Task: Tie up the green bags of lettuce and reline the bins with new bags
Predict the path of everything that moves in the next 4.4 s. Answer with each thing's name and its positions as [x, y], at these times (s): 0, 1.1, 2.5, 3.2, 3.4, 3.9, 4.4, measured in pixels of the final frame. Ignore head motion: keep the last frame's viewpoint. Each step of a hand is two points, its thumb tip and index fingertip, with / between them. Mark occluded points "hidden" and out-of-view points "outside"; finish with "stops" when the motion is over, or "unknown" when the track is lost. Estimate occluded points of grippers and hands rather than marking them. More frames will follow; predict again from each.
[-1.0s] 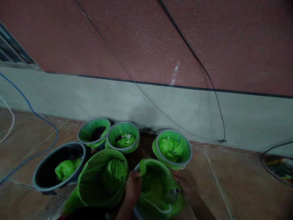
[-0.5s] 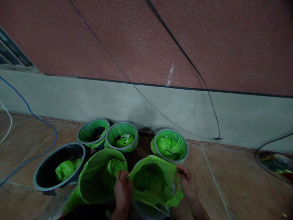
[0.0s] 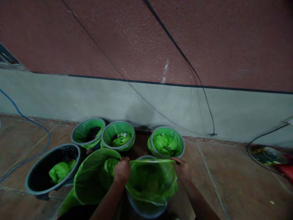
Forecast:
filled green bag with white drawstring: [151, 182] [152, 179] [148, 201] [150, 196] [151, 189] [151, 195] [152, 192]
left hand: [127, 164]/[130, 164] [148, 151]/[149, 153] [145, 171]/[148, 173] [153, 175]/[157, 181] [153, 173]/[153, 178] [155, 187]/[154, 188] [153, 172]/[153, 182]
right hand: [172, 162]/[170, 160] [163, 199]/[154, 193] [157, 179]/[154, 170] [154, 171]/[155, 179] [162, 161]/[160, 163] [156, 165]/[153, 164] [155, 173]/[156, 180]

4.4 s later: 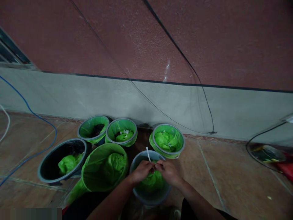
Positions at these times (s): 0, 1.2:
left hand: [154, 162]/[154, 172] [147, 169]/[150, 170]

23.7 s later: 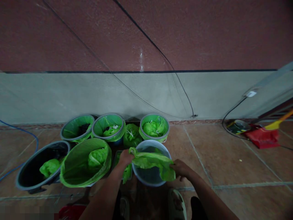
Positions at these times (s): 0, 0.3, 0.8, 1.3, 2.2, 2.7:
empty green bin liner: [153, 163] [154, 162] [151, 162] [153, 168] stops
right hand: [172, 166]/[173, 171] [184, 163]/[182, 163] [164, 160]/[163, 150] [175, 155]/[173, 157] [167, 159]/[165, 160] [168, 157]/[165, 150]

